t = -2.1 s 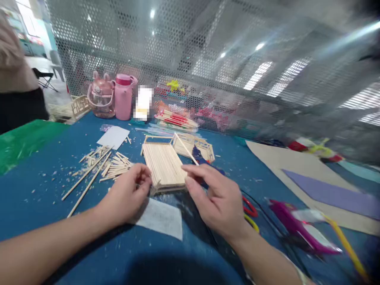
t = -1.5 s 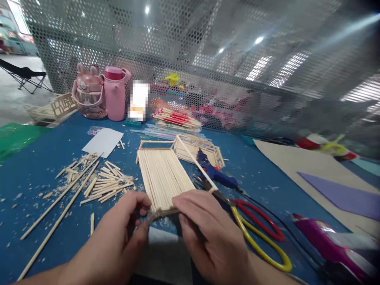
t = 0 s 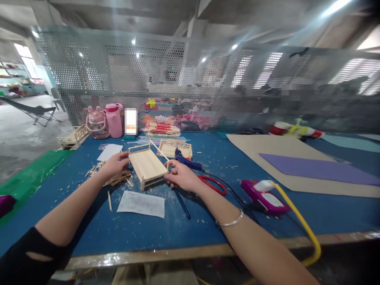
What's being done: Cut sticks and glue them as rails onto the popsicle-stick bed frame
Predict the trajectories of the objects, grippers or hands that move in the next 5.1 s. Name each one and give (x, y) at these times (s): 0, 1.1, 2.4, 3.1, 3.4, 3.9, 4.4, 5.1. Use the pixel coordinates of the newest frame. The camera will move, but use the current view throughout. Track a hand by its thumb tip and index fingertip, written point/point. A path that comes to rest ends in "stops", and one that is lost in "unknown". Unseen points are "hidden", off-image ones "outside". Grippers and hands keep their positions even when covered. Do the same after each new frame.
wooden stick bed frame: (147, 165) (141, 173) (140, 169) (140, 169) (140, 169) (141, 167) (135, 164) (137, 165)
long thin wooden stick: hidden hidden (91, 191) (101, 149) (182, 170) (189, 174) (186, 162) (164, 182)
left hand: (134, 160)/(135, 158) (124, 186)/(115, 183) (96, 184)/(93, 189) (99, 158)/(102, 165) (160, 180)/(155, 190) (145, 182)/(153, 173) (137, 174)/(146, 173) (141, 176)/(144, 173)
right hand: (164, 177)/(165, 169) (162, 175)/(156, 160) (166, 168)/(164, 160) (176, 155)/(173, 155) (182, 170)/(174, 175) (183, 173)/(175, 176) (185, 162)/(179, 165) (165, 184)/(155, 179)

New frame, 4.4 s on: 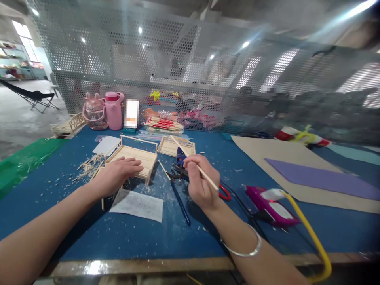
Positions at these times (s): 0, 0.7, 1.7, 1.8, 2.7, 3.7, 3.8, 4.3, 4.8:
wooden stick bed frame: (133, 159) (135, 160) (135, 161) (135, 161) (143, 159) stops
long thin wooden stick: (195, 163) (167, 186) (205, 153) (205, 153) (192, 163) (159, 160) (161, 158) (156, 167) (156, 166)
left hand: (135, 170)/(145, 170) (140, 173)/(143, 170) (135, 168)/(135, 176) (134, 166)/(135, 174) (129, 156)/(126, 167) (126, 163)/(127, 169) (126, 162)/(126, 168) (123, 159)/(130, 161) (124, 164)/(128, 167)
right hand: (192, 163)/(184, 165) (167, 186)/(156, 179) (218, 144)/(203, 150) (218, 143)/(204, 150) (202, 143)/(200, 153) (188, 153)/(181, 149) (195, 153)/(196, 142) (174, 167)/(168, 167) (174, 167)/(165, 166)

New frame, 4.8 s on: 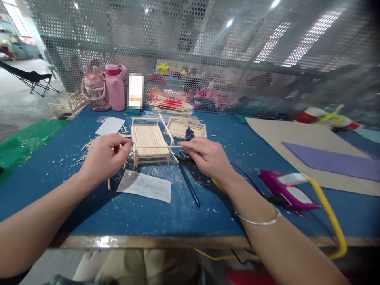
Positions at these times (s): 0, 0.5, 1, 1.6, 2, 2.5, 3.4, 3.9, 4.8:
long thin wooden stick: (165, 147) (165, 148) (166, 147) (176, 152) (177, 148) (194, 192) (175, 154) (162, 136) (166, 141)
blue-handled cutting pliers: (188, 179) (188, 179) (188, 179) (188, 179) (188, 179) (195, 174) (200, 130) (219, 132) (173, 158)
left hand: (130, 145)/(135, 148) (134, 150)/(136, 151) (125, 147)/(132, 131) (175, 157)/(169, 156) (171, 155)/(171, 160) (180, 188)/(180, 200) (168, 161)/(168, 172) (158, 146)/(159, 157) (162, 158)/(163, 164)
right hand: (186, 148)/(175, 147) (184, 149)/(173, 148) (181, 149)/(174, 148) (184, 155)/(175, 151) (199, 140)/(199, 149) (194, 169)/(203, 177) (200, 164)/(192, 134) (212, 158)/(198, 133) (183, 172)/(167, 154)

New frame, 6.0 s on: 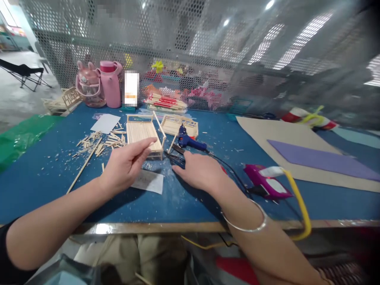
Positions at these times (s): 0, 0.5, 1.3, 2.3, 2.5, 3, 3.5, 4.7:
long thin wooden stick: (163, 152) (164, 159) (145, 145) (144, 142) (143, 141) (143, 142) (143, 142) (151, 154)
blue-handled cutting pliers: (176, 160) (173, 184) (173, 184) (173, 184) (173, 184) (173, 184) (173, 184) (178, 160)
left hand: (147, 150)/(155, 140) (156, 161)/(170, 142) (127, 140)/(129, 142) (124, 140)/(124, 140) (123, 140)/(123, 141) (123, 141)/(124, 142) (123, 140)/(124, 141) (155, 154)/(157, 164)
right hand: (173, 166)/(184, 161) (169, 157)/(167, 156) (163, 145)/(158, 145) (162, 146)/(159, 144) (162, 146)/(159, 144) (161, 145)/(159, 145) (165, 143)/(166, 137) (188, 169)/(191, 174)

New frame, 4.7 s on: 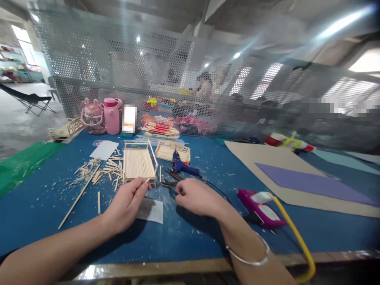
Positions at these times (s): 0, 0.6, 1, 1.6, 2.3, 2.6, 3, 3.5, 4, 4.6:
long thin wooden stick: (145, 182) (140, 184) (144, 185) (142, 180) (140, 183) (143, 188) (140, 173) (154, 191) (141, 173) (140, 171)
blue-handled cutting pliers: (171, 187) (170, 171) (180, 172) (157, 184) (155, 183) (164, 171) (172, 181) (168, 209) stops
left hand: (149, 182)/(151, 192) (150, 192)/(140, 202) (151, 191)/(148, 201) (145, 182)/(146, 196) (146, 183)/(146, 196) (147, 189)/(145, 200) (140, 177)/(148, 172) (146, 195)/(153, 172) (109, 156)/(114, 152) (125, 170)/(127, 171)
right hand: (181, 197)/(184, 202) (171, 190)/(173, 182) (171, 204)/(156, 181) (168, 199)/(154, 173) (167, 192)/(156, 169) (164, 189)/(154, 174) (176, 189)/(178, 176) (159, 182)/(157, 176) (160, 173)/(156, 172) (155, 171)/(151, 170)

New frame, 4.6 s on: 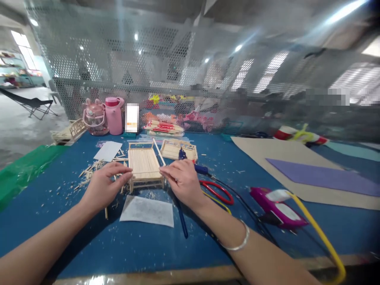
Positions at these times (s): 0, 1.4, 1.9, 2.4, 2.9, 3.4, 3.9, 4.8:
long thin wooden stick: (146, 173) (147, 171) (145, 170) (143, 169) (159, 174) (151, 177) (146, 179) (148, 191)
blue-handled cutting pliers: (181, 215) (181, 215) (181, 215) (181, 215) (180, 205) (179, 198) (192, 179) (180, 174)
left hand: (131, 172)/(132, 172) (130, 172)/(131, 173) (128, 168)/(131, 170) (121, 165)/(123, 165) (155, 174)/(161, 170) (153, 179)/(156, 182) (154, 181)/(151, 196) (160, 195)/(146, 204)
right hand: (162, 171)/(158, 171) (163, 170)/(158, 171) (161, 170)/(159, 171) (167, 166)/(167, 160) (164, 186)/(165, 203) (173, 203)/(185, 206) (191, 186)/(191, 177) (174, 207)/(158, 176)

